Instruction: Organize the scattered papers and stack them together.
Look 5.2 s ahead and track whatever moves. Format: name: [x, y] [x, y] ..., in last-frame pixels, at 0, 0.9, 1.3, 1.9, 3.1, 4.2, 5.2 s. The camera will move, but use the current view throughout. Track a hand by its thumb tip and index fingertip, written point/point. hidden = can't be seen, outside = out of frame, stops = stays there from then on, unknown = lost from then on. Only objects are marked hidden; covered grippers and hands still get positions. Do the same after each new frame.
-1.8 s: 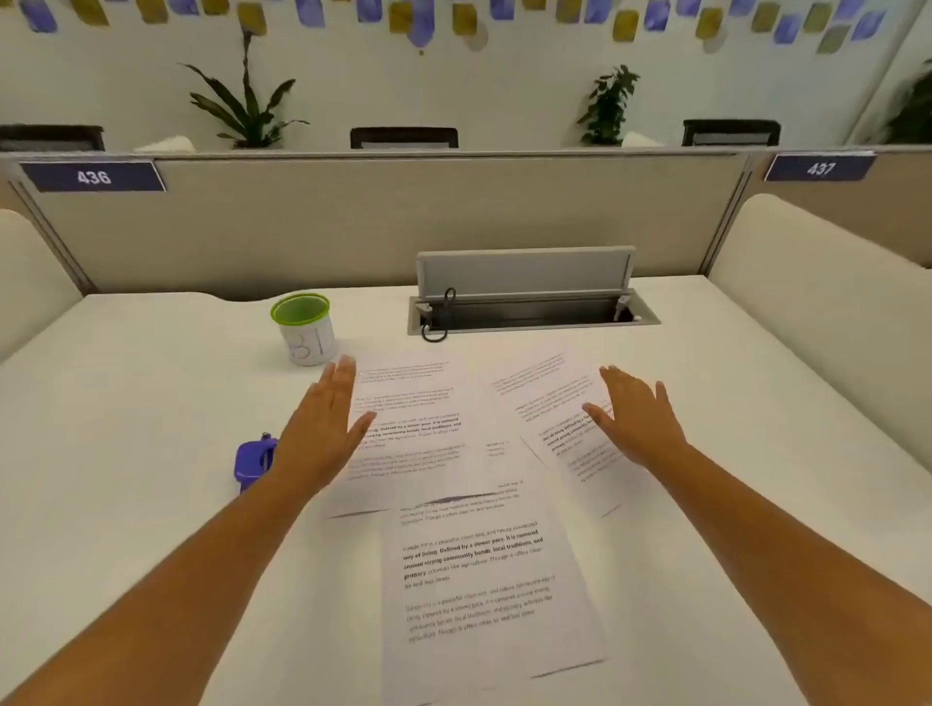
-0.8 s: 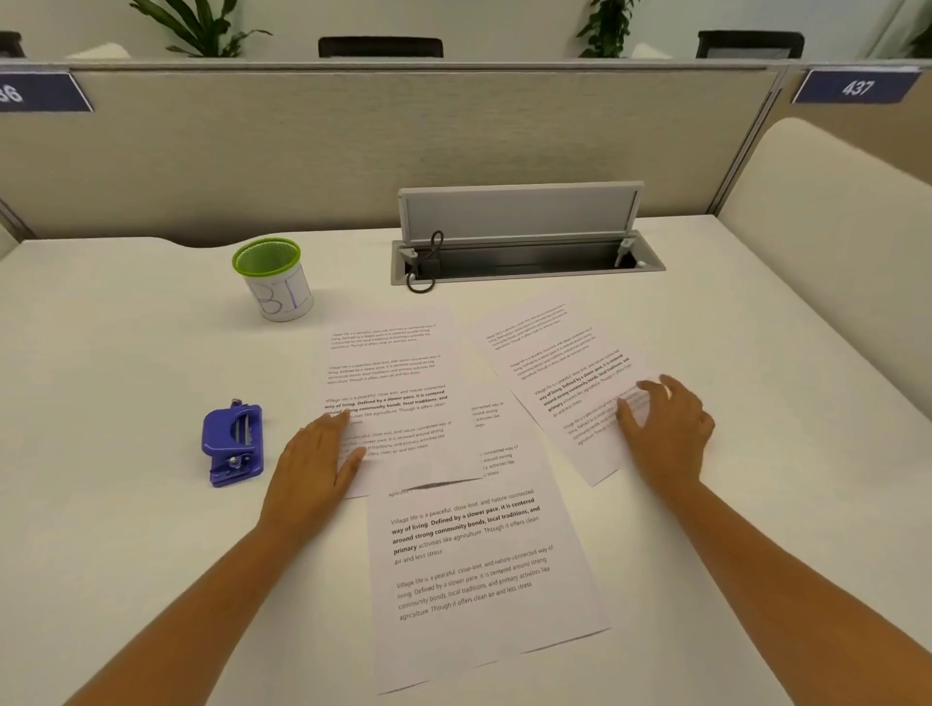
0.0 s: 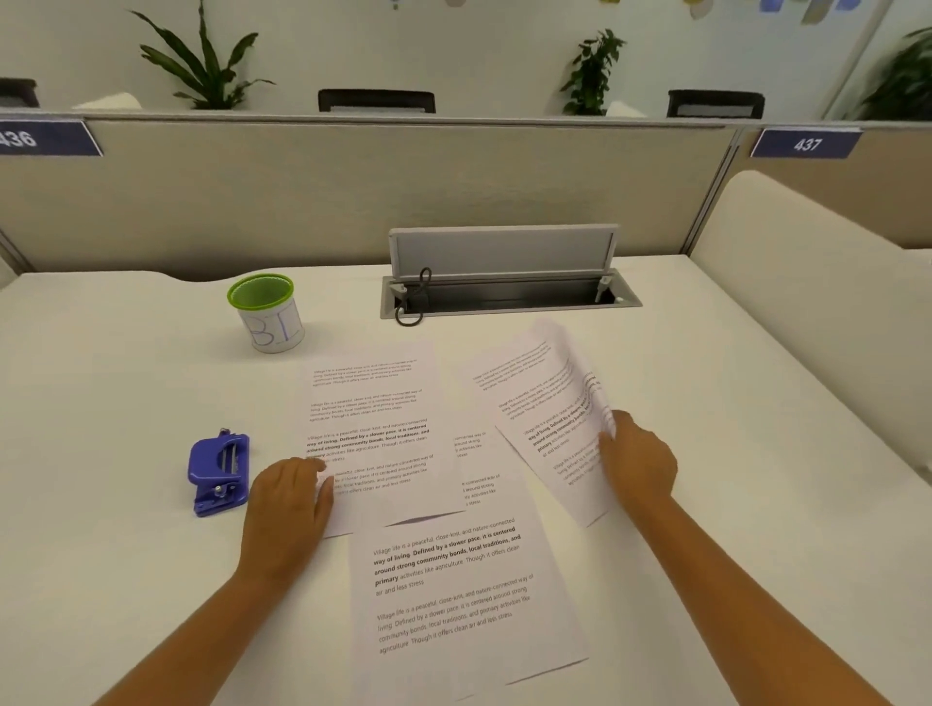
printed paper sheet: [550, 415] [414, 318] [402, 346] [405, 462] [367, 469] hidden hidden
printed paper sheet: [449, 560] [449, 560] [452, 561] [526, 523] [479, 418] [428, 392] [410, 377]
left hand: [328, 477]/[317, 477] [357, 385]/[373, 364] [328, 399]/[340, 382] [331, 481]/[342, 473] [330, 477]/[339, 465] [355, 375]/[331, 356] [335, 439]/[347, 439]
right hand: [611, 428]/[619, 418] [515, 375]/[528, 336] [475, 506]/[509, 431] [519, 471]/[571, 452] [562, 393]/[561, 386] [509, 382]/[520, 362] [490, 437]/[486, 432]

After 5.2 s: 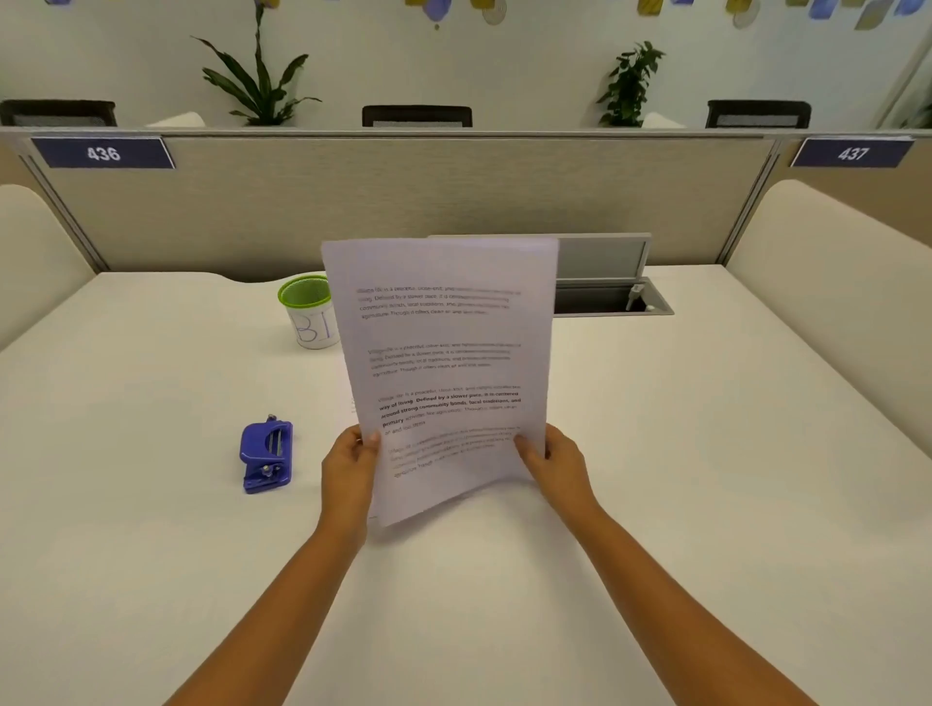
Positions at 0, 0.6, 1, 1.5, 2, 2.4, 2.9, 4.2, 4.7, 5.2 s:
printed paper sheet: [351, 482] [351, 482] [509, 437] [515, 432] [521, 416] [499, 366] [437, 379] [445, 439] [434, 348] [446, 354]
printed paper sheet: [444, 371] [408, 470] [406, 463] [416, 459] [411, 458] [408, 456] [368, 475] [355, 537] [319, 314] [326, 321]
left hand: [373, 427]/[384, 427] [330, 496]/[340, 496] [335, 494]/[346, 488] [346, 490]/[357, 483] [342, 492]/[352, 485] [342, 492]/[352, 485] [343, 484]/[352, 485] [367, 478]/[368, 454] [352, 409]/[352, 388] [359, 416]/[362, 393]
right hand: [517, 433]/[514, 429] [495, 462]/[484, 472] [538, 459]/[578, 430] [534, 466]/[578, 428] [590, 455]/[587, 432] [556, 437]/[563, 408] [509, 445]/[514, 414] [540, 449]/[543, 430] [512, 415]/[514, 401] [515, 425]/[514, 404]

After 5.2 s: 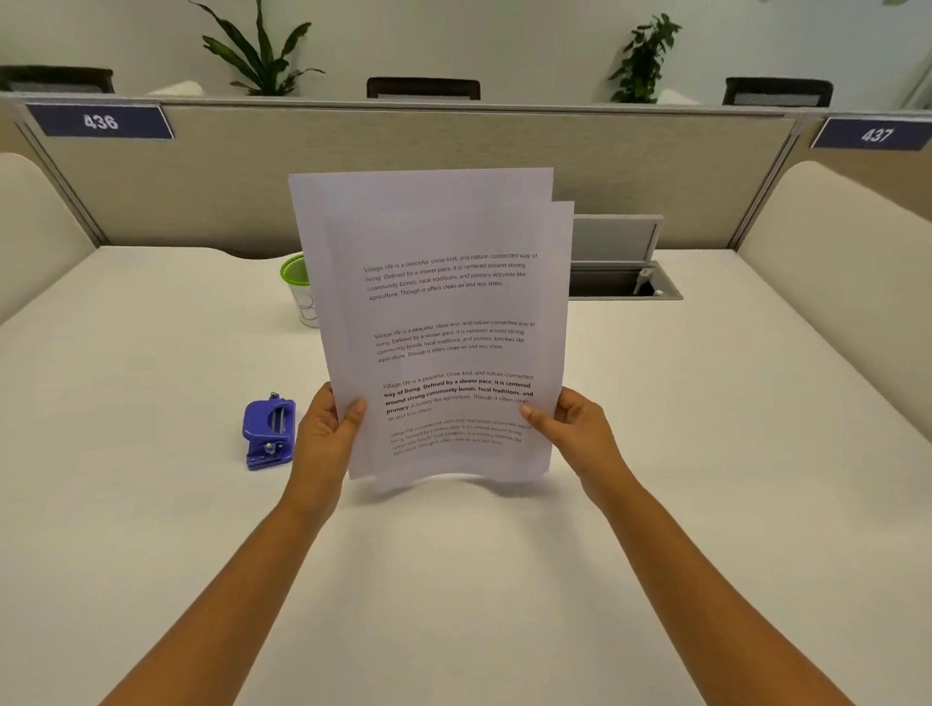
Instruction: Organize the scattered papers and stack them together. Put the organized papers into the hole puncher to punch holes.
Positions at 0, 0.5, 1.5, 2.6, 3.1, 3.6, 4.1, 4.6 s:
printed paper sheet: [451, 335] [446, 364] [433, 368] [475, 436] [460, 348] [475, 419] [479, 389] [467, 386]
left hand: [362, 396]/[365, 373] [373, 384]/[366, 358] [400, 453]/[402, 435] [348, 449]/[353, 443] [329, 401]/[328, 388] [350, 438]/[341, 434] [361, 408]/[347, 406] [353, 397]/[336, 382]
right hand: [520, 408]/[520, 387] [522, 392]/[518, 367] [528, 434]/[529, 423] [576, 454]/[562, 432] [570, 385]/[564, 370] [573, 419]/[572, 407] [582, 389]/[589, 374] [584, 373]/[594, 356]

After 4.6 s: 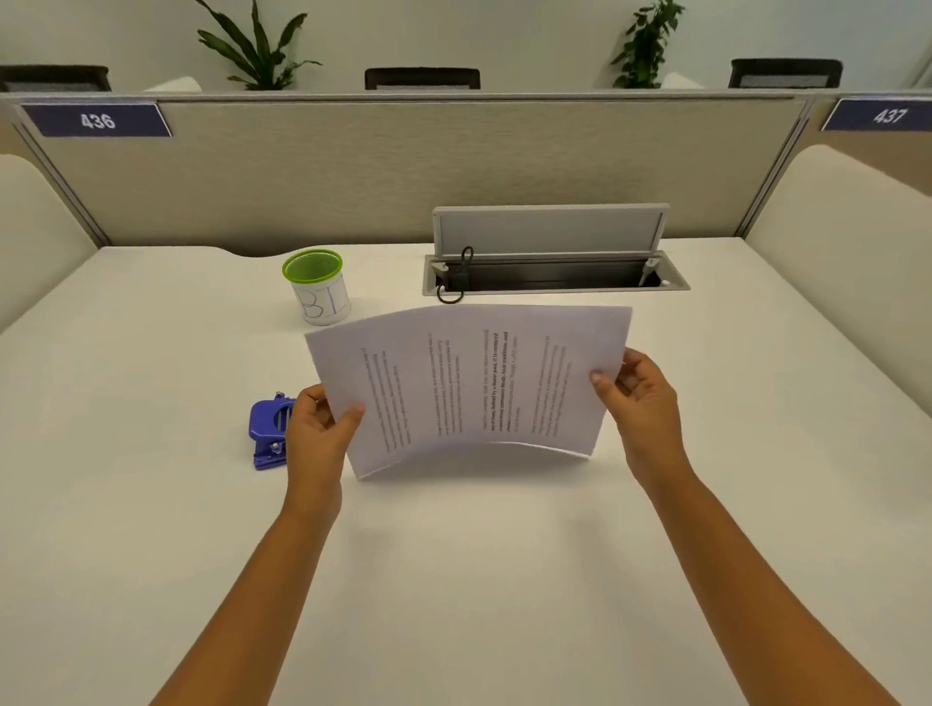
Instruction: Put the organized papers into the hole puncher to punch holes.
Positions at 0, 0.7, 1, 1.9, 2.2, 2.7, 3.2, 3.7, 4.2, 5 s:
printed paper sheet: [473, 383] [472, 394] [470, 397] [476, 405] [488, 424] [496, 425] [499, 321] [489, 338] [482, 353] [442, 334]
left hand: [358, 396]/[341, 381] [367, 428]/[363, 411] [374, 446]/[378, 431] [356, 445]/[369, 437] [357, 447]/[376, 438] [390, 442]/[391, 434] [405, 358]/[408, 339] [403, 374]/[406, 358] [410, 400]/[406, 382] [408, 420]/[412, 401]
right hand: [592, 368]/[602, 351] [569, 420]/[573, 404] [584, 425]/[584, 414] [524, 456]/[515, 433] [558, 436]/[541, 417] [561, 426]/[545, 408] [588, 337]/[582, 322] [574, 351]/[566, 333] [551, 389]/[555, 365] [549, 426]/[557, 418]

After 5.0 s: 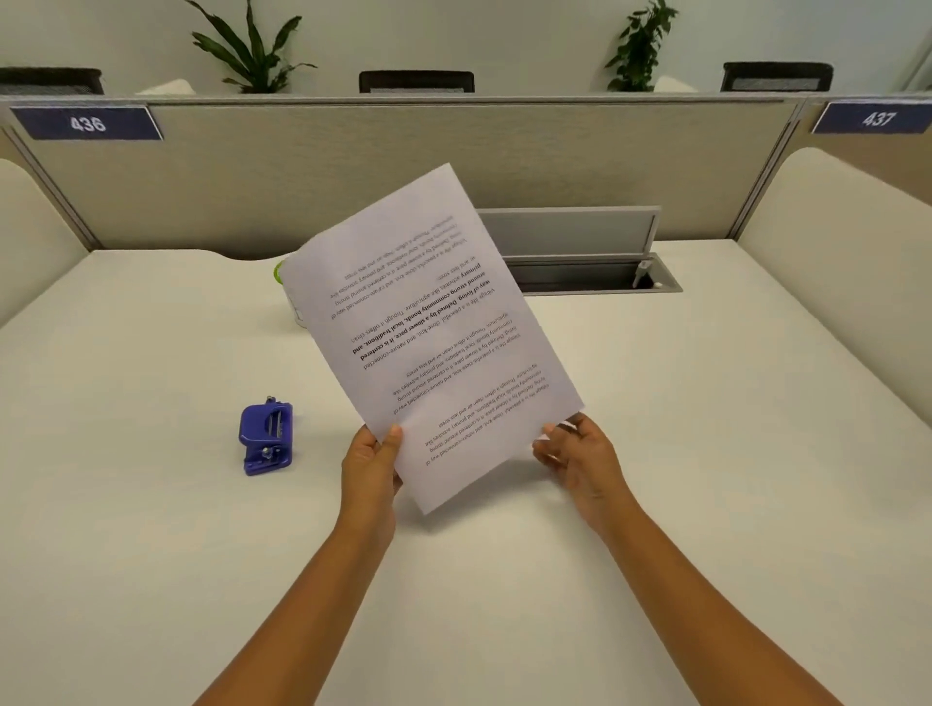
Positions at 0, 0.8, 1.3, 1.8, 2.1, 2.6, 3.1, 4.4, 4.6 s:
printed paper sheet: [433, 338] [479, 400] [476, 391] [471, 404] [461, 390] [474, 379] [497, 380] [485, 367] [479, 365]
left hand: [398, 425]/[402, 406] [328, 403]/[330, 393] [356, 400]/[351, 385] [349, 414]/[351, 396] [348, 416]/[352, 396] [383, 439]/[384, 417] [422, 468]/[419, 442] [391, 428]/[402, 424] [386, 425]/[395, 418]
right hand: [541, 430]/[548, 422] [588, 407]/[576, 384] [585, 390]/[584, 370] [586, 416]/[587, 403] [601, 405]/[604, 391] [557, 415]/[569, 388] [537, 424]/[546, 392] [561, 398]/[555, 381] [563, 400]/[554, 381]

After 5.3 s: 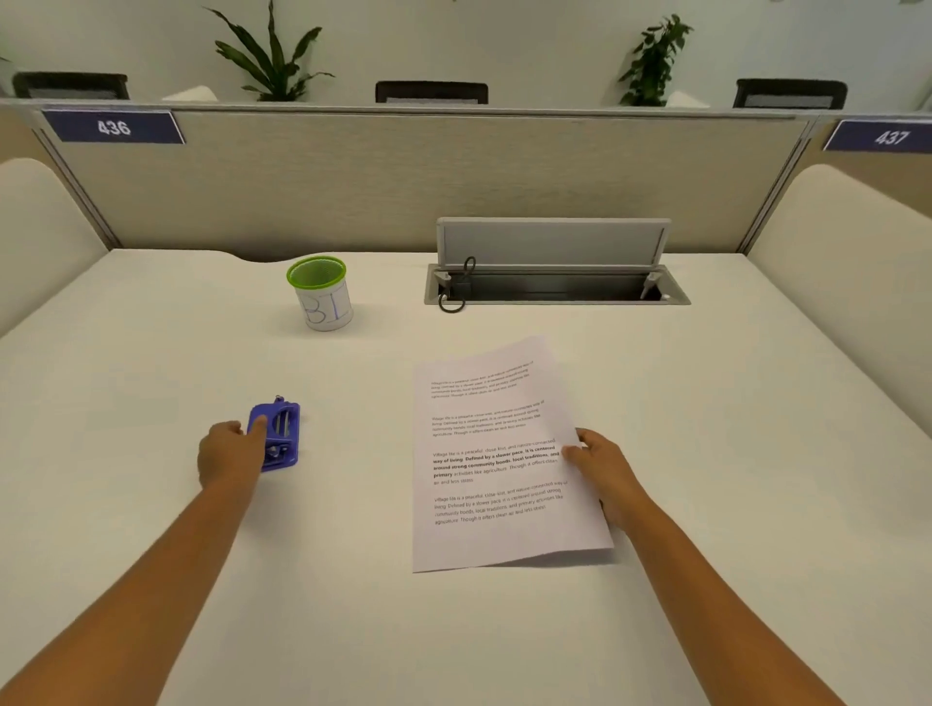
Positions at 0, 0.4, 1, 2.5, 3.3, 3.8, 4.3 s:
blue hole puncher: [277, 434] [292, 435] [380, 447] [412, 456] stops
left hand: [259, 421]/[245, 434] [283, 421]/[275, 443] [375, 435]/[366, 446] [387, 399]/[383, 439] [383, 392]/[374, 405] [382, 395]/[370, 411] [369, 409]/[371, 441]

